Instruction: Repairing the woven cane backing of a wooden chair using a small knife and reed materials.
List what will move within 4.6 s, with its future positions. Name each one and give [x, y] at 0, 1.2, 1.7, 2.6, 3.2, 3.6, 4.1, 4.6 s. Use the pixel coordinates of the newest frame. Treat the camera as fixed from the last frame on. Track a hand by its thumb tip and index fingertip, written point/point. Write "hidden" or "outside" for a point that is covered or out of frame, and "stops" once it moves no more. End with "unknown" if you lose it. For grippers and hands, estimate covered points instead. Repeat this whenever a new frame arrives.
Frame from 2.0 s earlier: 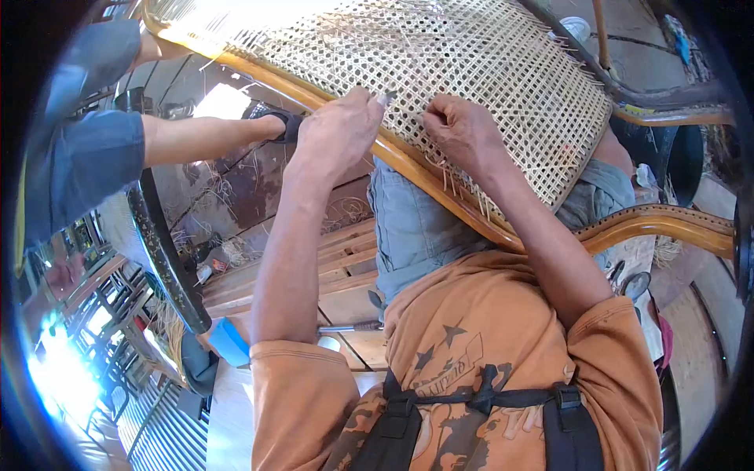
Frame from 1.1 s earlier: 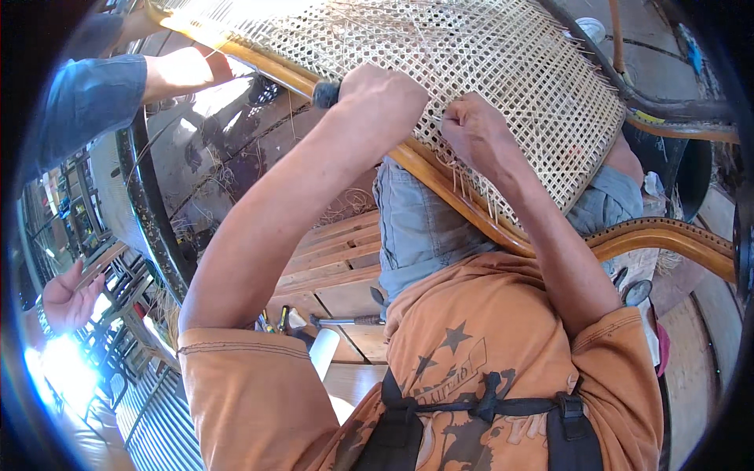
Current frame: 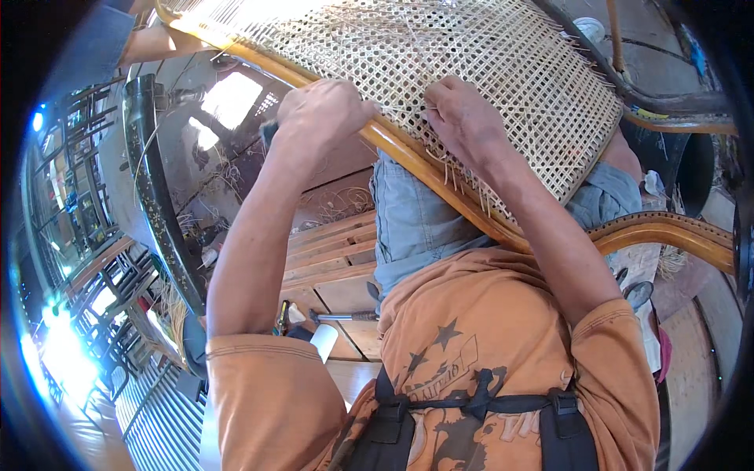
small knife with dark handle: [273, 130] [241, 168] [271, 133] [322, 85] [263, 113] [342, 95] [332, 101] [286, 84]
thin cane strand: hidden [358, 106] [393, 106] [388, 108] [384, 108] [360, 95] [355, 96] [391, 109]
left hand: [369, 106]/[339, 116] [334, 110]/[308, 129] [363, 102]/[341, 114] [382, 106]/[382, 105] [359, 109]/[329, 113] [336, 90]/[304, 95] [323, 101]/[293, 102] [355, 93]/[348, 95]
right hand: [428, 110]/[435, 109] [432, 107]/[437, 104] [422, 112]/[426, 124] [427, 123]/[428, 120] [420, 112]/[416, 105] [378, 96]/[375, 103] [368, 97]/[367, 99] [402, 110]/[408, 114]

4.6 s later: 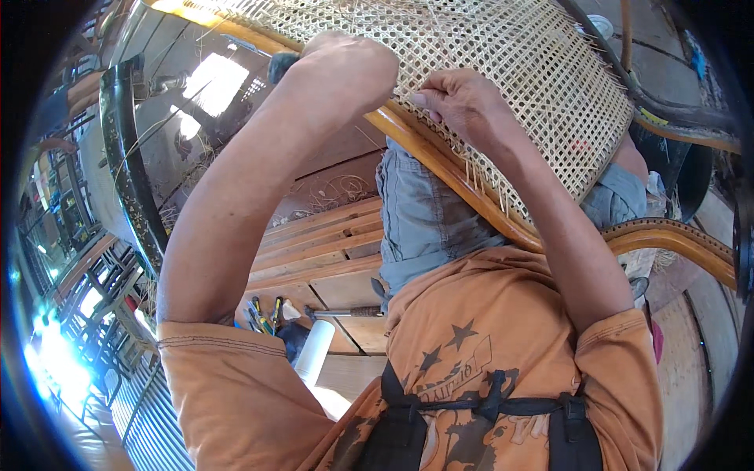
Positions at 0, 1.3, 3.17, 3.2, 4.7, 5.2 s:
small knife with dark handle: [286, 67] [262, 75] [287, 61] [286, 62] hidden [270, 106]
left hand: [367, 79]/[357, 81] [357, 75]/[344, 74] [368, 87]/[367, 85] [367, 89]/[367, 88] [352, 105]/[350, 112] [360, 102]/[349, 106]

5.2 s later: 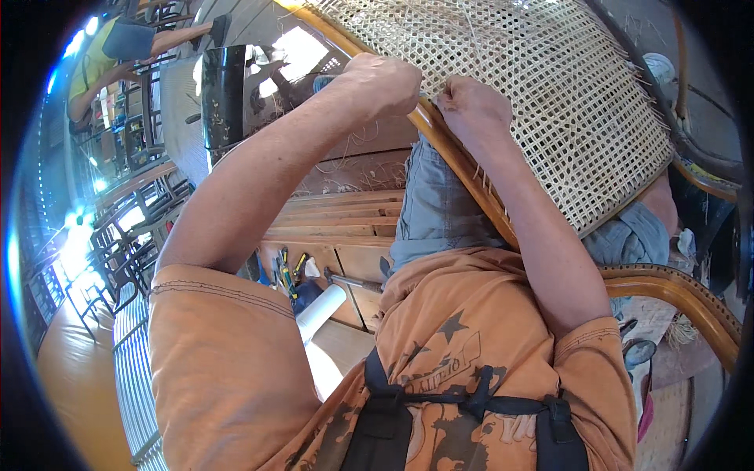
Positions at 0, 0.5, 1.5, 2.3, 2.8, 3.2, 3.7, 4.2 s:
small knife with dark handle: [325, 84] [326, 91] [393, 150] [355, 125] [443, 194] [463, 164] [490, 225] [453, 163]
thin cane strand: hidden [433, 99] hidden hidden [413, 100] [497, 147] [533, 220] [568, 193]
left hand: [400, 93]/[393, 95] [425, 90]/[393, 92] [401, 77]/[410, 75] [332, 60]/[352, 76] [468, 146]/[471, 164] [494, 178]/[489, 181] [500, 229]/[496, 224] [461, 170]/[447, 179]
right hand: [450, 100]/[450, 101] [442, 100]/[452, 101] [553, 140]/[556, 139] [547, 123]/[552, 120] [493, 70]/[502, 78] [500, 166]/[490, 169] [570, 211]/[567, 215] [607, 203]/[603, 202]

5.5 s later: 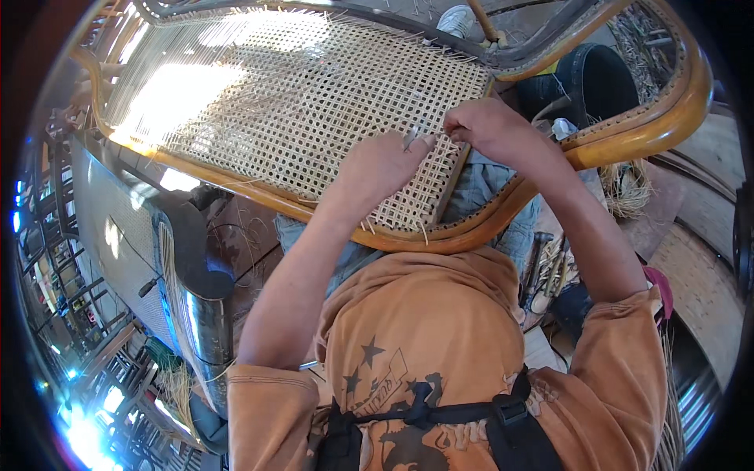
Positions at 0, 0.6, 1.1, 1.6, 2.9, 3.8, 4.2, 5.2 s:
small knife with dark handle: [409, 139] [423, 161] [370, 137] [280, 165] [347, 160] [306, 168] [309, 166] [394, 142]
thin cane strand: [441, 134] [535, 132] [455, 160] [400, 165] [432, 159] [409, 167] [417, 156] hidden
left hand: [417, 139]/[406, 152] [414, 167]/[404, 167] [421, 155]/[416, 153] [360, 166]/[347, 165] [412, 166]/[401, 165] [373, 170]/[363, 168] [394, 155]/[371, 162] [428, 174]/[428, 162]
right hand: [456, 134]/[454, 129] [469, 141]/[464, 139] [464, 153]/[465, 152] [427, 143]/[433, 139] [447, 160]/[454, 159] [449, 153]/[447, 152] [428, 150]/[436, 150] [459, 156]/[465, 157]

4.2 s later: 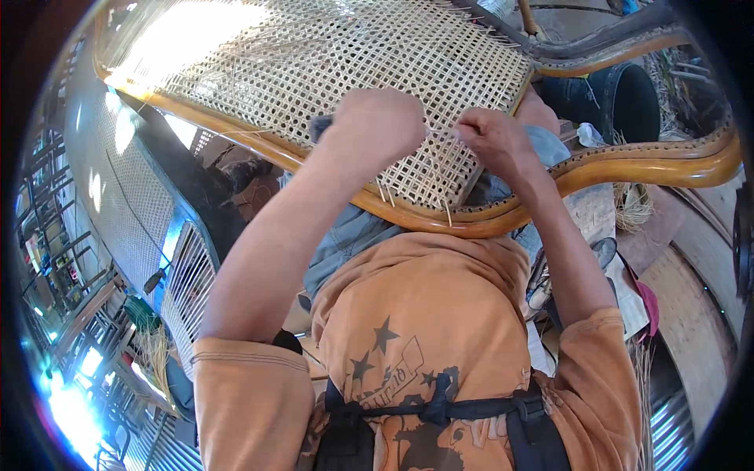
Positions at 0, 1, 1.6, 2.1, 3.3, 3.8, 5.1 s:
wooden chair with woven cane backing: [336, 65] [336, 65] [336, 65] [336, 65] [280, 26] [376, 4] [387, 35]
small knife with dark handle: [323, 127] [418, 113] [406, 97] [318, 127] [317, 154] [278, 135] [413, 149]
thin cane strand: [443, 133] hidden hidden hidden hidden [514, 147] [501, 154]
left hand: [420, 127]/[393, 131] [450, 153]/[450, 140] [454, 131]/[449, 116] [382, 127]/[373, 124] [336, 156]/[328, 179] [304, 128]/[291, 159] [413, 157]/[397, 157]
right hand: [454, 129]/[461, 129] [481, 139]/[486, 141] [483, 131]/[479, 125] [477, 126]/[485, 123] unknown

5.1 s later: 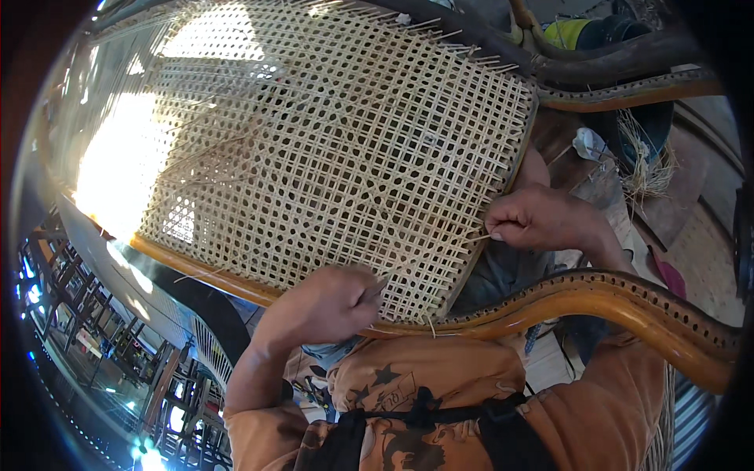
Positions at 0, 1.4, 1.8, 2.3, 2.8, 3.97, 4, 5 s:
small knife with dark handle: [375, 290] [457, 226] [462, 229] [427, 249] [442, 241] [442, 238] [443, 238] [457, 203]
thin cane strand: [478, 238] [482, 223] [483, 234] [476, 227] [482, 228] [471, 228] [473, 226] hidden
small wooden glue stick: hidden [591, 149] [605, 153] [579, 188] [510, 218] [501, 226] [504, 224] hidden
left hand: [375, 305]/[362, 303] [472, 236]/[468, 219] [473, 242]/[462, 238] [478, 236]/[470, 238] [481, 237]/[472, 241] [477, 237]/[467, 245] [478, 237]/[468, 243] [469, 221]/[449, 236]
right hand: [499, 239]/[498, 237] [597, 156]/[599, 148] [612, 157]/[611, 150] [604, 193]/[599, 187] [540, 208]/[534, 204] [529, 228]/[525, 226] [532, 228]/[529, 225] [617, 203]/[623, 192]

